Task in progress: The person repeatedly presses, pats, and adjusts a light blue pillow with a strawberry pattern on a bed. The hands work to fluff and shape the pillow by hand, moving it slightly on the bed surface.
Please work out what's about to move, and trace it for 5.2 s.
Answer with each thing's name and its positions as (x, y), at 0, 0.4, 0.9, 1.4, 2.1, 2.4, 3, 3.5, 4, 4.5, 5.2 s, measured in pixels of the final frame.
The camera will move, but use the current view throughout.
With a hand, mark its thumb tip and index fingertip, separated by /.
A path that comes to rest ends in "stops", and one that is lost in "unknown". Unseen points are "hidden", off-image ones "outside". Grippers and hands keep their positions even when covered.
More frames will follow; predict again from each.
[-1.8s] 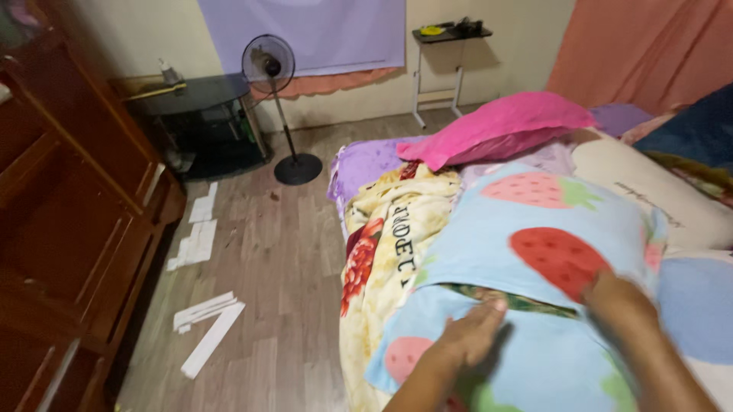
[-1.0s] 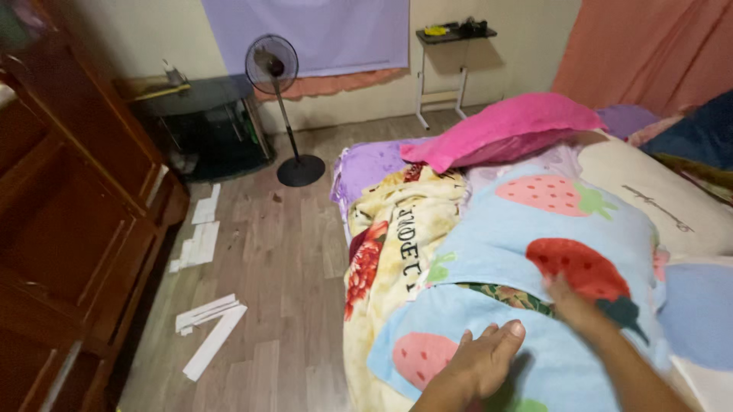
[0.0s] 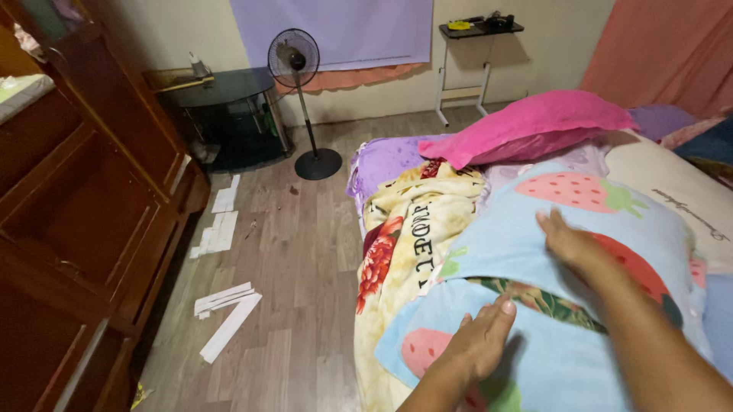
left hand: (506, 308)/(504, 296) (500, 307)/(497, 299) (501, 307)/(501, 302) (513, 308)/(517, 299) (531, 294)/(543, 292) (526, 315)/(530, 315) (525, 310)/(533, 309) (528, 318)/(529, 311) (540, 325)/(529, 304) (569, 294)/(563, 284) (549, 307)/(547, 300)
right hand: (542, 218)/(551, 215) (540, 246)/(552, 240) (517, 299)/(545, 266) (536, 301)/(556, 277) (596, 269)/(595, 257) (560, 290)/(559, 289) (559, 317)/(571, 309) (560, 288)/(570, 281) (577, 309)/(579, 301) (615, 309)/(624, 303) (588, 331)/(592, 318)

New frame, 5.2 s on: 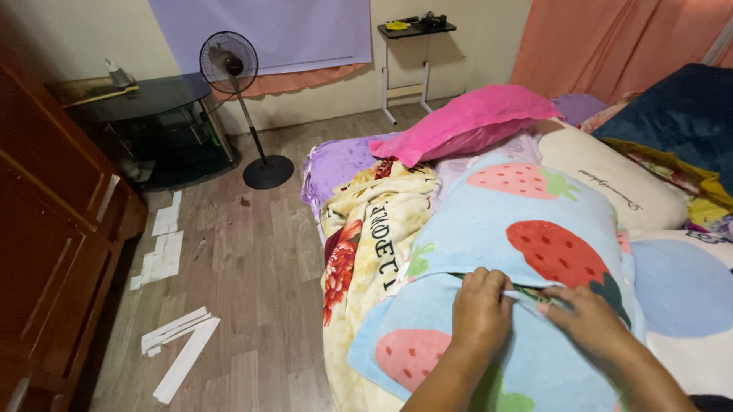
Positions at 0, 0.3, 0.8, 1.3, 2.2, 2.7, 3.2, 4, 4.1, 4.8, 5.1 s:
light blue strawberry-pattern pillow: (512, 276) (517, 273) (513, 277) (507, 276) (510, 275) (507, 279) (498, 278) (496, 271) (500, 272) (496, 269) (497, 267)
left hand: (508, 296)/(505, 289) (514, 297)/(511, 282) (551, 369)/(539, 328) (533, 372)/(520, 320) (524, 374)/(511, 321) (509, 360)/(488, 307) (498, 354)/(479, 306) (491, 363)/(477, 312) (492, 359)/(477, 312) (445, 310)/(437, 279) (447, 320)/(442, 289)
right hand: (543, 311)/(546, 298) (582, 276)/(588, 282) (555, 289)/(558, 285) (523, 272)/(531, 271) (520, 239)/(534, 232) (510, 222)/(522, 213) (487, 243)/(503, 229) (475, 232)/(481, 211) (469, 268)/(486, 256) (458, 224)/(471, 219) (469, 240)/(477, 241)

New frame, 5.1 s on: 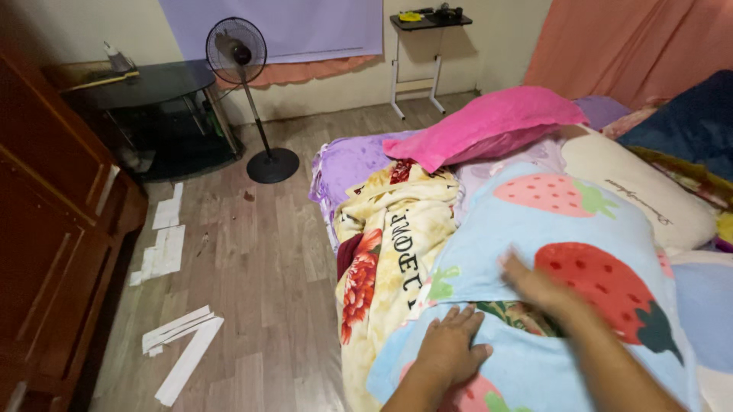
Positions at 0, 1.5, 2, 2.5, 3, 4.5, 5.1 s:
light blue strawberry-pattern pillow: (539, 292) (564, 305) (557, 311) (554, 306) (558, 315) (564, 320) (559, 316)
left hand: (488, 351)/(480, 315) (552, 326)/(551, 310) (595, 362)/(596, 340) (584, 381)/(580, 351) (586, 391)/(576, 375) (587, 377)/(563, 361) (584, 379)/(564, 359)
right hand: (506, 260)/(510, 259) (629, 304)/(635, 296) (635, 320)/(635, 316) (606, 327)/(619, 326) (592, 345)/(615, 324) (641, 279)/(647, 268) (576, 334)/(604, 316)

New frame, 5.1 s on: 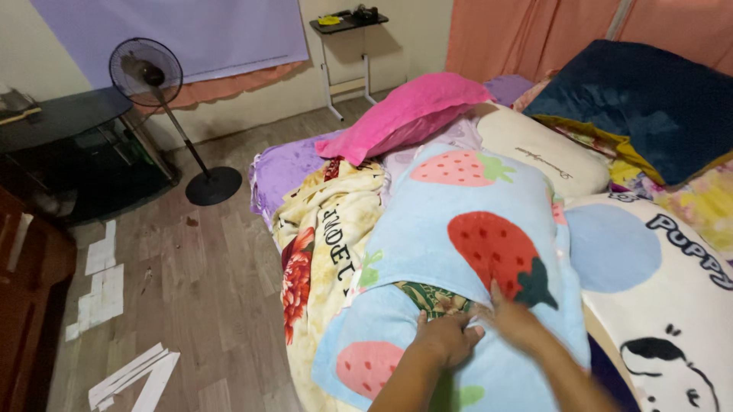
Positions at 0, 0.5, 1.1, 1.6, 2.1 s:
light blue strawberry-pattern pillow: (460, 280) (449, 281) (444, 284) stops
left hand: (481, 331)/(470, 318) (472, 336)/(459, 318) (468, 342)/(459, 318) (456, 346)/(449, 326) (449, 339)/(437, 292)
right hand: (475, 293)/(500, 272) (469, 281)/(484, 267) (467, 256)/(487, 253) (477, 227)/(486, 237) (489, 229)/(503, 235)

